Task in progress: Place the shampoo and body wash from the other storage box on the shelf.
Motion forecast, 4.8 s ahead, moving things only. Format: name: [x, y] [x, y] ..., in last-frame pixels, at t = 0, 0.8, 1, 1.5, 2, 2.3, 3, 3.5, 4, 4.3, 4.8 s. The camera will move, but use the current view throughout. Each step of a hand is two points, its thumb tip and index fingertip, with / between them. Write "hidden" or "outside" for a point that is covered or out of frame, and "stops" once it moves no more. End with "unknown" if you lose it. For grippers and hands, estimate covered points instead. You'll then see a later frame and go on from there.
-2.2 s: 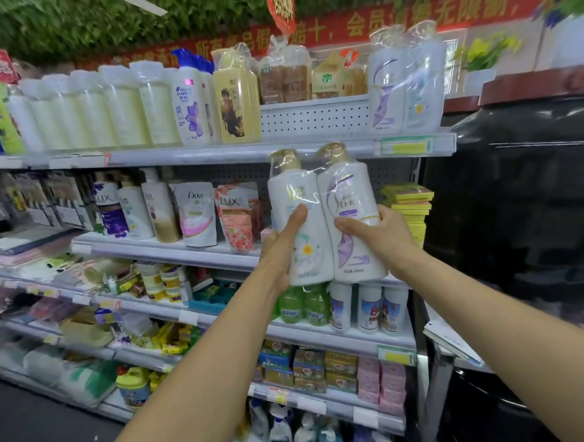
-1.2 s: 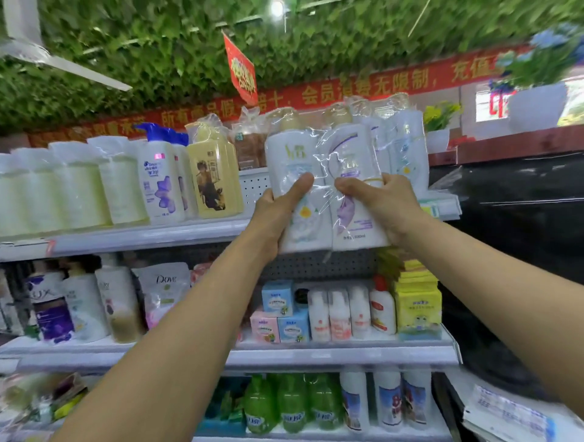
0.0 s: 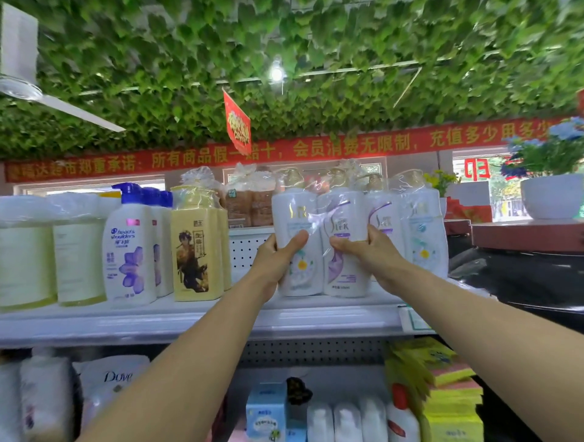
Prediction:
left hand: [308, 233]/[303, 234] [317, 261]/[299, 252] [316, 258]/[298, 251] [317, 258]/[300, 252] [315, 259]/[291, 250] [315, 258]/[292, 251] [290, 357]/[293, 354] outside outside outside outside
right hand: [329, 241]/[337, 231] [344, 273]/[362, 260] [357, 271]/[366, 257] [363, 272]/[362, 261] [363, 269]/[362, 247] [366, 263]/[366, 244] [348, 369]/[334, 366] outside outside outside outside

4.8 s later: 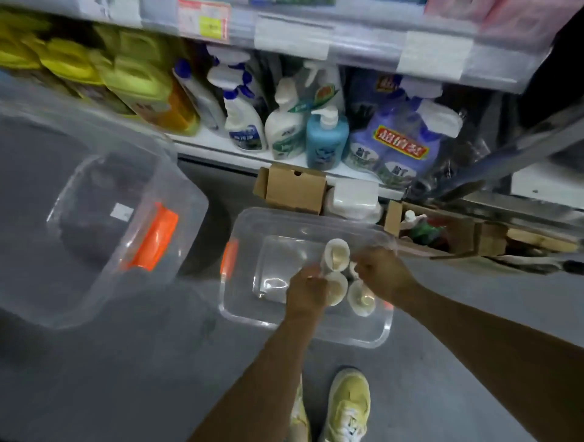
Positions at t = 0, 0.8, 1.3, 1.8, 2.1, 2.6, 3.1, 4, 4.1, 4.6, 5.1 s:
shrink-wrapped twin pack of white pump bottles: [335, 272] [324, 270] [308, 282] [271, 286] hidden hidden hidden hidden hidden hidden hidden
left hand: [322, 280]/[328, 272] [325, 289]/[313, 284] [294, 291]/[287, 284] [230, 291]/[214, 270] unknown
right hand: [358, 268]/[347, 269] [337, 256]/[316, 246] [323, 260]/[317, 254] [312, 237]/[309, 221] unknown

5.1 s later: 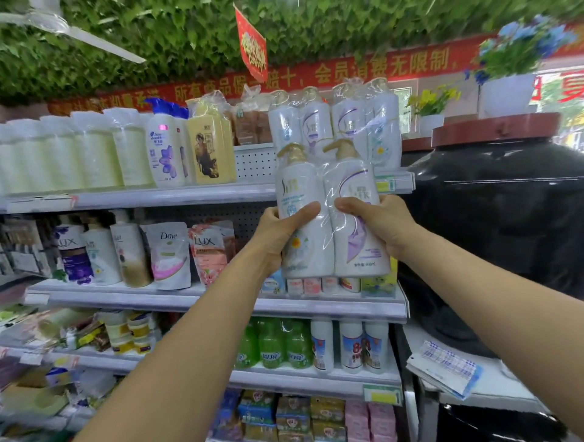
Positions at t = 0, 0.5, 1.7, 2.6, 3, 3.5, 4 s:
shrink-wrapped twin pack of white pump bottles: [331, 214] [294, 182] [295, 130] [298, 137] [298, 135] [297, 137] [291, 135]
left hand: [319, 210]/[307, 212] [275, 171]/[267, 174] [287, 132]/[276, 122] [296, 151]/[285, 144] [295, 152]/[286, 148] [294, 151]/[279, 148] [266, 138]/[253, 137]
right hand: [334, 205]/[342, 203] [294, 169]/[303, 171] [300, 130]/[313, 120] [303, 149]/[318, 150] [304, 158]/[317, 149] [302, 159]/[321, 148] [313, 152]/[328, 136]

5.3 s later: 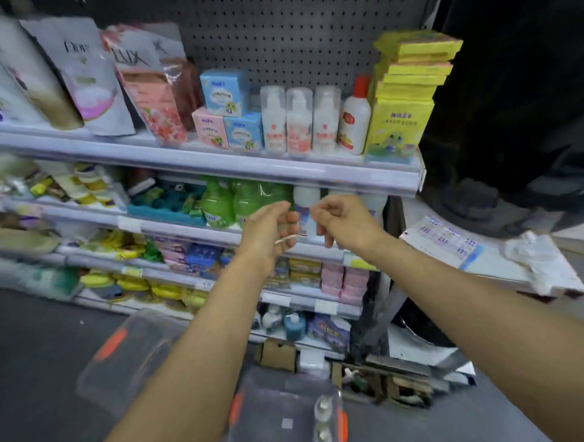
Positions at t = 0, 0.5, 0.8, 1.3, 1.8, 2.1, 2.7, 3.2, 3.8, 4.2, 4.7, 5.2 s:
shrink-wrapped twin pack of white pump bottles: [323, 420] [323, 420] [323, 420] [323, 420] [323, 420] [322, 419] [311, 426] [302, 411] [287, 382] [284, 369] [280, 317] [278, 275]
left hand: [288, 205]/[292, 206] [294, 291]/[297, 293] [289, 330]/[293, 329] [292, 407]/[296, 408] [322, 427]/[312, 425] [334, 431]/[316, 427] [308, 437]/[301, 431] [292, 417]/[289, 412] [273, 379]/[268, 369] [258, 339]/[253, 328] [262, 237]/[243, 243] [272, 174]/[244, 187]
right hand: [313, 209]/[313, 219] [322, 284]/[321, 291] [314, 325]/[314, 329] [323, 390]/[321, 393] [332, 407]/[325, 400] [330, 412]/[318, 404] [324, 425]/[319, 412] [307, 399]/[306, 388] [297, 357]/[300, 343] [298, 315]/[305, 303] [298, 218]/[299, 208] [293, 165]/[301, 134]

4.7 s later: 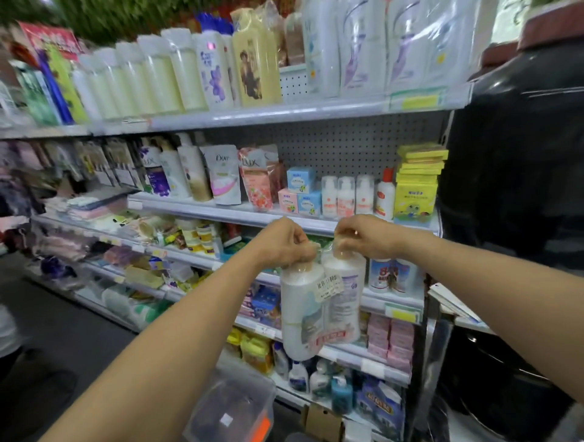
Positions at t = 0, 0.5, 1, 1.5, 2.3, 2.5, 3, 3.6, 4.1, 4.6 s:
shrink-wrapped twin pack of white pump bottles: [322, 301] [323, 279] [329, 259] [340, 237] [354, 194] [359, 163] [394, 101] [438, 4] [440, 24] [436, 32]
left hand: [315, 252]/[305, 256] [323, 219]/[308, 226] [337, 198]/[313, 201] [326, 169]/[317, 184] [341, 210]/[335, 200] [349, 173]/[335, 168] [386, 99]/[368, 106] outside/[401, 9] [435, 27]/[413, 26] [410, 54]/[389, 36]
right hand: [337, 244]/[338, 241] [336, 217]/[342, 201] [300, 255]/[336, 229] [325, 216]/[344, 206] [359, 157]/[362, 158] [365, 126]/[378, 138] [401, 97]/[412, 97] outside [452, 18]/[466, 9] [446, 29]/[460, 25]

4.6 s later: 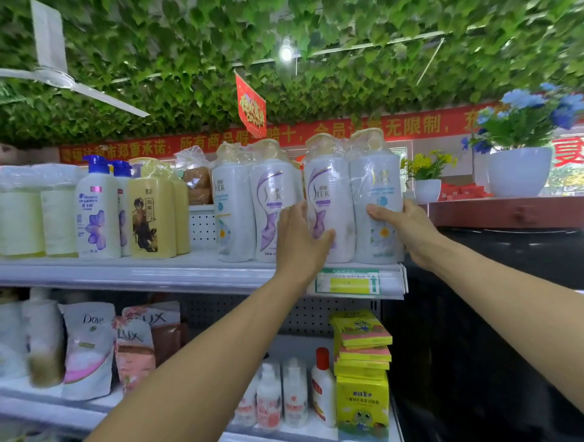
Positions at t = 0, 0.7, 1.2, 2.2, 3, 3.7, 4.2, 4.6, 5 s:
shrink-wrapped twin pack of white pump bottles: [354, 202] [357, 200] [360, 199] [366, 193] [385, 197] stops
left hand: [332, 229]/[308, 207] [289, 231]/[213, 196] [292, 233]/[217, 196] [260, 252]/[227, 218] [105, 281]/[111, 254] [155, 234]/[143, 218] [155, 246]/[161, 234] [150, 249]/[161, 233] [153, 244]/[165, 230]
right hand: [365, 209]/[377, 204] [341, 227]/[385, 191] [344, 233]/[387, 197] [348, 253]/[380, 220] [147, 278]/[162, 247] [149, 240]/[183, 219] [163, 245]/[168, 235] [172, 241]/[161, 233] [178, 221]/[169, 230]

